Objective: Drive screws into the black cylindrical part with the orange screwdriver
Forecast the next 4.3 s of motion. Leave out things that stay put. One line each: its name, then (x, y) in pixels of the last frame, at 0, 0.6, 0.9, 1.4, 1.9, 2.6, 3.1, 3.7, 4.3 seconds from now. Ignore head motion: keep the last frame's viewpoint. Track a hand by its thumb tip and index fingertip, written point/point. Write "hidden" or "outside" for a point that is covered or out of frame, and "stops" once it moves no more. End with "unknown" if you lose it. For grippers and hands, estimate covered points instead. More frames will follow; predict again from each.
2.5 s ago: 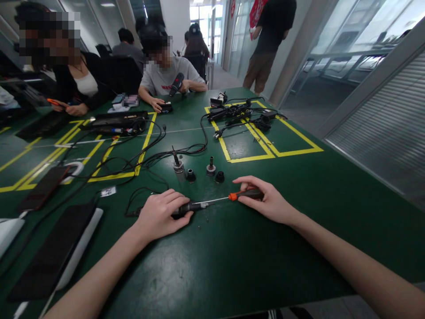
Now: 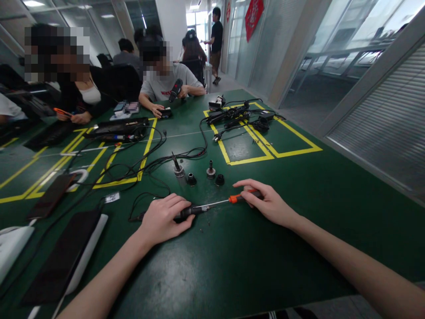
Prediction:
right hand: (240, 192)/(232, 189) (238, 201)/(232, 194) (239, 197)/(232, 193) (237, 196)/(231, 193) (235, 202)/(231, 201) (236, 202)/(231, 199) (233, 203)/(228, 200) (231, 204)/(223, 201) (229, 207)/(222, 203)

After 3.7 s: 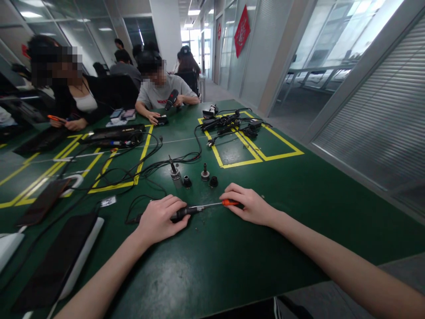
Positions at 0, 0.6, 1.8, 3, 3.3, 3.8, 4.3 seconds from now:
orange and black screwdriver: (228, 203) (228, 204) (232, 195) (231, 197) (231, 199) stops
left hand: (186, 213)/(186, 209) (186, 214)/(187, 211) (195, 213)/(192, 209) (194, 208)/(192, 204) stops
right hand: (225, 204)/(217, 202) (223, 208)/(216, 204) (226, 198)/(223, 193) (227, 200)/(227, 200) (228, 201)/(228, 204) stops

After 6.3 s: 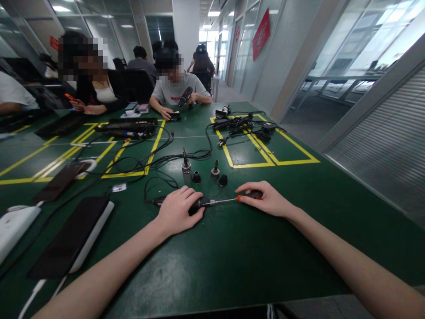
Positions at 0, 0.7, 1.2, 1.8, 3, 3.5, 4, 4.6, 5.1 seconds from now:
left hand: (203, 207)/(203, 199) (191, 214)/(180, 201) (192, 206)/(179, 202) (192, 207)/(179, 203) (192, 205)/(179, 203) stops
right hand: (237, 199)/(234, 196) (242, 197)/(237, 191) (241, 196)/(237, 191) (241, 195)/(237, 191) (241, 188)/(236, 186) (242, 186)/(238, 189) (242, 185)/(237, 187) (242, 184)/(237, 186) (242, 189)/(236, 188)

